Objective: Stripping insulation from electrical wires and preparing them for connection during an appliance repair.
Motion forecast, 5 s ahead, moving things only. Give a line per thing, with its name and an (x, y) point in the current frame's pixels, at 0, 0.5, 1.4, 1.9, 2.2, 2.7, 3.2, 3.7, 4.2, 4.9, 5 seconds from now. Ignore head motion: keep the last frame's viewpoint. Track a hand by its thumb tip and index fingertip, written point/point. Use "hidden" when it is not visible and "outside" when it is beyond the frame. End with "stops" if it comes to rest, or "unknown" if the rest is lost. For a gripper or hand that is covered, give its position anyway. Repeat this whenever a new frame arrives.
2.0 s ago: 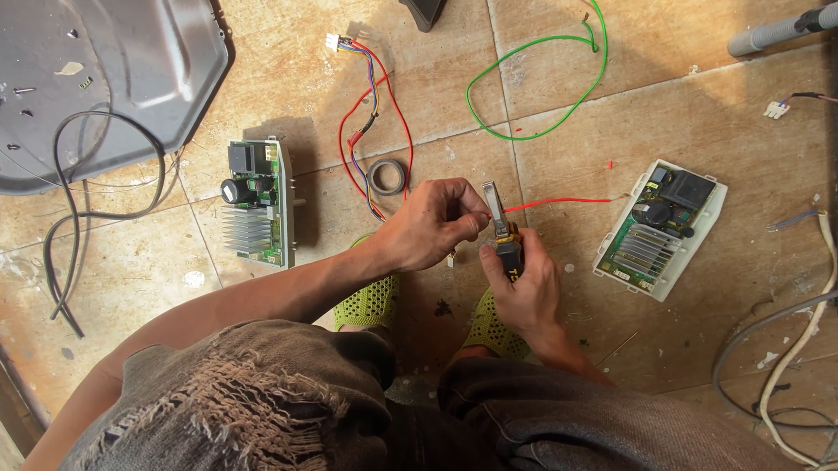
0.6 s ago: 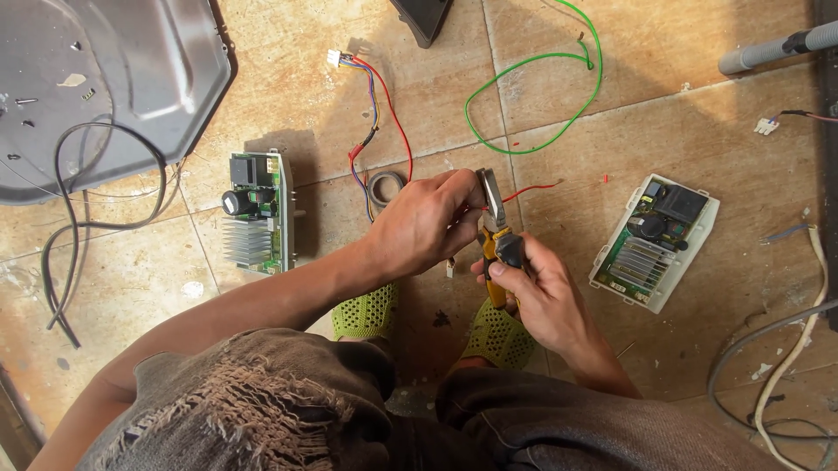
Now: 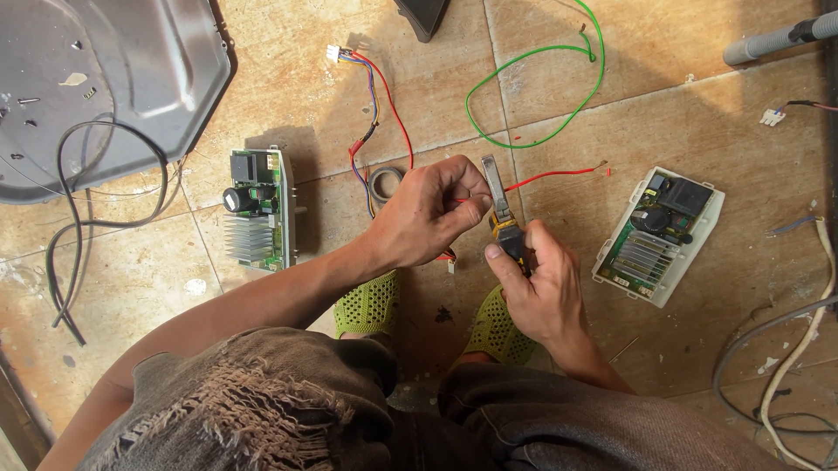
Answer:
yellow and black pliers: (504, 225) (567, 246) (696, 356) (554, 247) (557, 241) (515, 230) (517, 223) (524, 229) (531, 239) (533, 213) (541, 203)
loose red wire: (479, 198) (473, 192) (518, 225) (509, 223) (509, 228) (466, 275) (466, 190) (446, 253) (451, 261) (470, 187) (504, 172)
left hand: (480, 206)/(482, 204) (459, 207)/(457, 204) (513, 226)/(504, 231) (503, 223)/(504, 235) (504, 229)/(506, 233) (495, 194)/(483, 203) (491, 196)/(491, 191) (491, 209)/(500, 212) (488, 235)/(498, 232) (492, 195)/(467, 198) (496, 183)/(466, 195)
right hand: (493, 245)/(509, 259) (554, 275)/(549, 280) (672, 379)/(682, 375) (523, 256)/(548, 254) (527, 247)/(555, 250) (502, 244)/(514, 263) (497, 246)/(499, 264) (495, 248)/(520, 247) (504, 248)/(531, 249) (516, 231)/(516, 253) (530, 217)/(551, 208)

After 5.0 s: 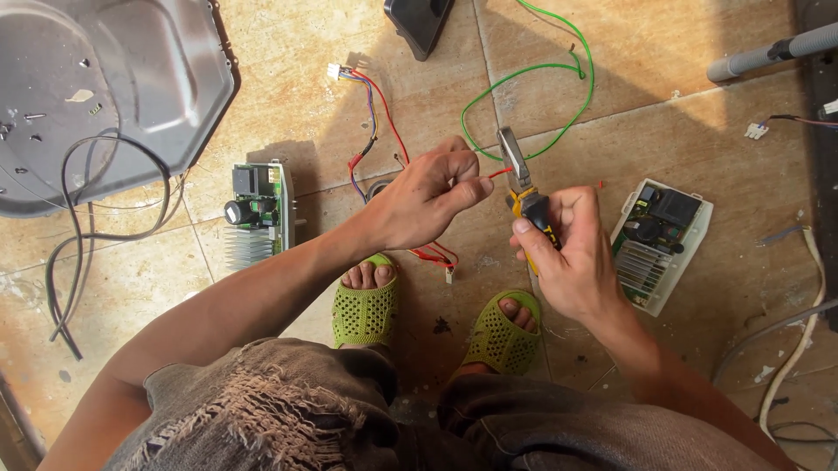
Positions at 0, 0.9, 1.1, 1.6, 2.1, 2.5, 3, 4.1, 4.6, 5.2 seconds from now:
yellow and black pliers: (528, 203) (590, 98) (558, 96) (748, 329) (739, 336) (717, 353) stops
loose red wire: (492, 175) (568, 182) (565, 181) (555, 180) (532, 218) (569, 239) (578, 246) (562, 206) (543, 225) (522, 206)
left hand: (484, 186)/(457, 199) (709, 89)/(694, 115) (722, 231)/(711, 227) (559, 206)/(514, 204) (529, 191)/(551, 188) (501, 156)/(499, 151) (509, 200)/(509, 152) (513, 204)/(502, 189) (500, 155)/(488, 152) (521, 178)/(519, 163)
right hand: (519, 219)/(541, 210) (541, 60)/(555, 87) (553, 39)/(560, 80) (727, 322)/(747, 352) (577, 208)/(559, 164) (565, 210)/(571, 178) (578, 222)/(596, 186) (512, 209)/(539, 205) (512, 186)/(523, 154) (526, 210)/(532, 202)

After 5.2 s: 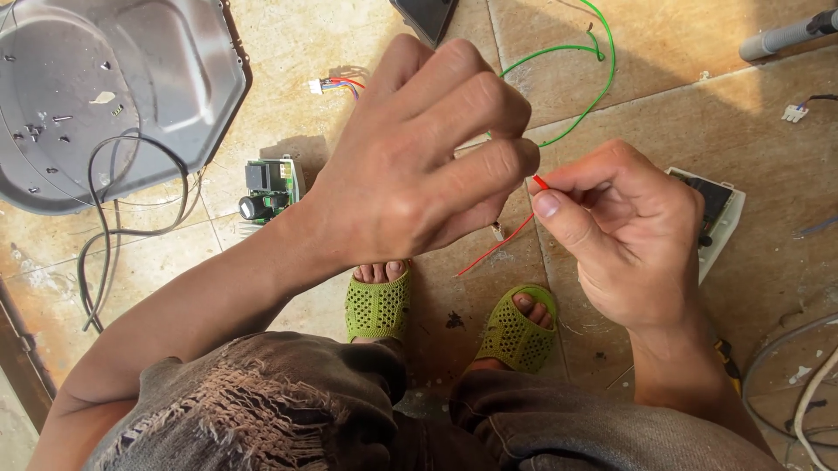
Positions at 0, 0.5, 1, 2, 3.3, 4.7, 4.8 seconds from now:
loose red wire: (537, 203) (538, 197) (579, 252) (596, 285) (644, 230) (633, 248) (633, 249)
multicolored wire harness with white connectors: (348, 86) (348, 86) (348, 86) (480, 211) (575, 150) (611, 164) (609, 163)
left hand: (534, 173)/(531, 158) (520, 180)/(512, 169) (518, 187)/(509, 175) (515, 185)/(553, 160) (477, 104)/(496, 81) (494, 139)/(510, 107) (497, 137)/(510, 104)
right hand: (544, 206)/(550, 198) (546, 206)/(557, 193) (570, 203)/(570, 194) (579, 237)/(571, 232) (570, 169)/(611, 154) (560, 185)/(659, 158) (562, 186)/(672, 151)

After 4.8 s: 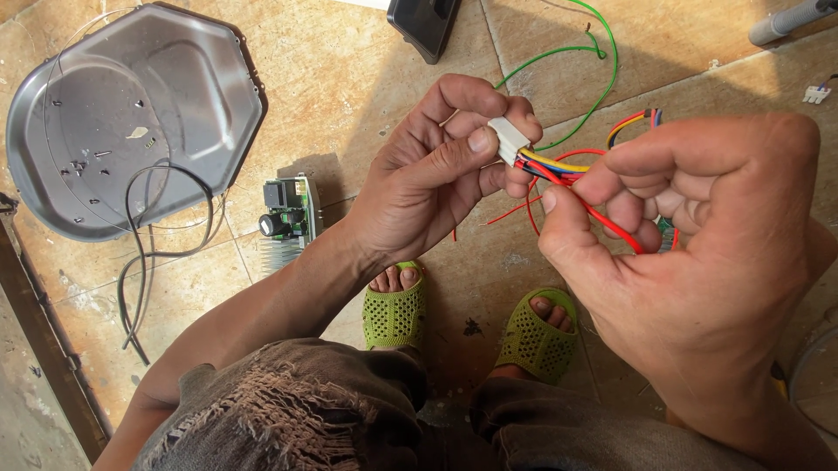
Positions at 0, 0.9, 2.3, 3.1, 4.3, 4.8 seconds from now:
loose red wire: (628, 241) (631, 236) (623, 229) (623, 206) (620, 233) (645, 178)
multicolored wire harness with white connectors: (596, 157) (597, 154) (566, 143) (608, 117) (636, 126) (644, 125)
left hand: (485, 141)/(495, 108) (486, 145)/(496, 112) (511, 178)/(495, 145) (516, 199)/(489, 156) (490, 180)/(487, 122) (480, 188)/(472, 128)
right hand: (554, 183)/(656, 140) (560, 186)/(644, 144) (562, 192)/(654, 168) (569, 178)/(583, 163) (526, 180)/(570, 164) (516, 195)/(509, 211)

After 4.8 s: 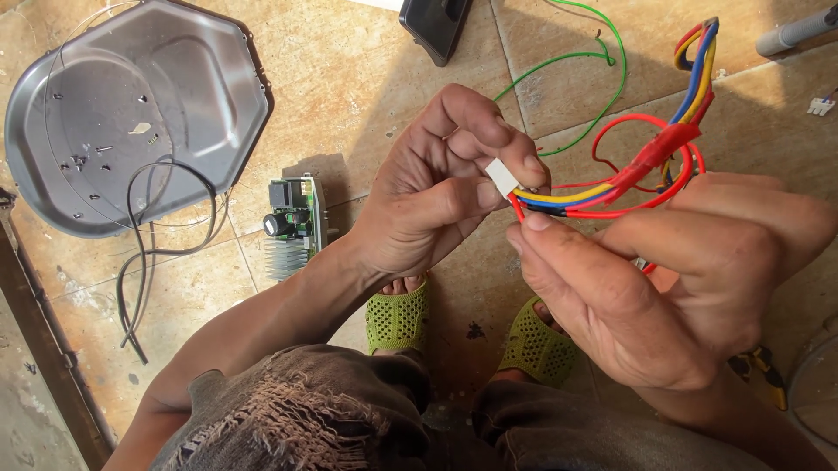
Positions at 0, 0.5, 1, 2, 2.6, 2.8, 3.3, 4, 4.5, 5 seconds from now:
yellow and black pliers: (758, 362) (758, 362) (758, 362) (758, 362) (758, 362) (758, 362) (758, 362) (833, 382) (585, 217) (607, 200)
loose red wire: (668, 194) (668, 191) (639, 238) (553, 206) (574, 197) (573, 200) (571, 231) (600, 239) (514, 220) (526, 115)
multicolored wire harness with white connectors: (670, 141) (665, 151) (620, 145) (479, 178) (448, 151) stops
left hand: (498, 197)/(494, 138) (496, 200)/(492, 141) (505, 192)/(500, 140) (386, 123)/(367, 97) (523, 229)/(507, 220) (479, 157)/(462, 155) (572, 193)/(582, 206) (577, 222)/(582, 226) (500, 169)/(499, 167) (516, 142)/(512, 147)
right hand: (533, 205)/(528, 222) (524, 207)/(516, 228) (556, 193)/(580, 176) (571, 218)/(578, 208) (535, 246)/(545, 244) (561, 243)/(572, 238) (735, 283)/(770, 286) (820, 401)/(813, 346) (603, 241)/(608, 223) (615, 241)/(623, 225)

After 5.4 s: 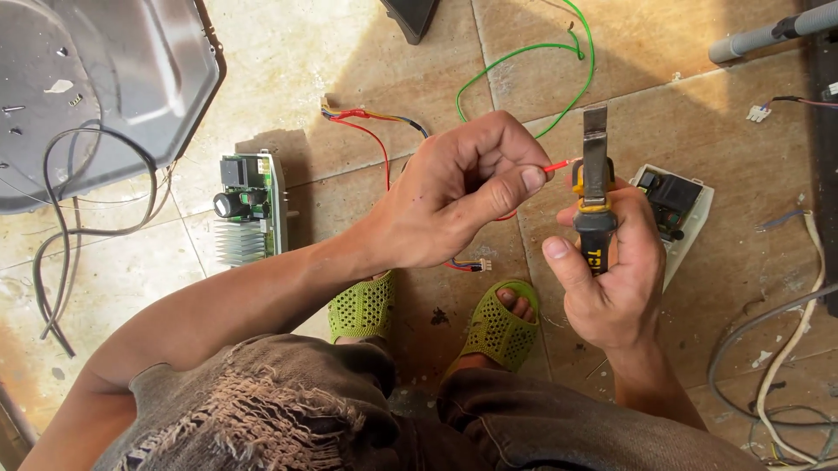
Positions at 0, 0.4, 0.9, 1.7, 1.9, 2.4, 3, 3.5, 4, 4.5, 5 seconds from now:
yellow and black pliers: (593, 203) (590, 233) (507, 220) (495, 222) (502, 222) (531, 240) (641, 195) (622, 110) (709, 293) (742, 362) hidden
loose red wire: (550, 170) (551, 216) (489, 147) (514, 291) (512, 287) (507, 276) (590, 182) (548, 132) (655, 216) (486, 193) (456, 144)
left hand: (535, 184)/(534, 188) (527, 223)/(533, 221) (513, 192)/(502, 178) (510, 203)/(498, 200) (507, 198)/(496, 184) (509, 238)/(511, 246) (567, 214)/(556, 211) outside outside outside (573, 293)/(567, 276)
right hand: (551, 245)/(567, 220) (540, 241)/(590, 239) (534, 257)/(532, 249) (532, 248)/(541, 235) (545, 265)/(542, 250) (528, 237)/(569, 243) (613, 205)/(656, 155) (611, 26)/(623, 47) outside (716, 353)/(727, 381) (624, 167)/(580, 162)

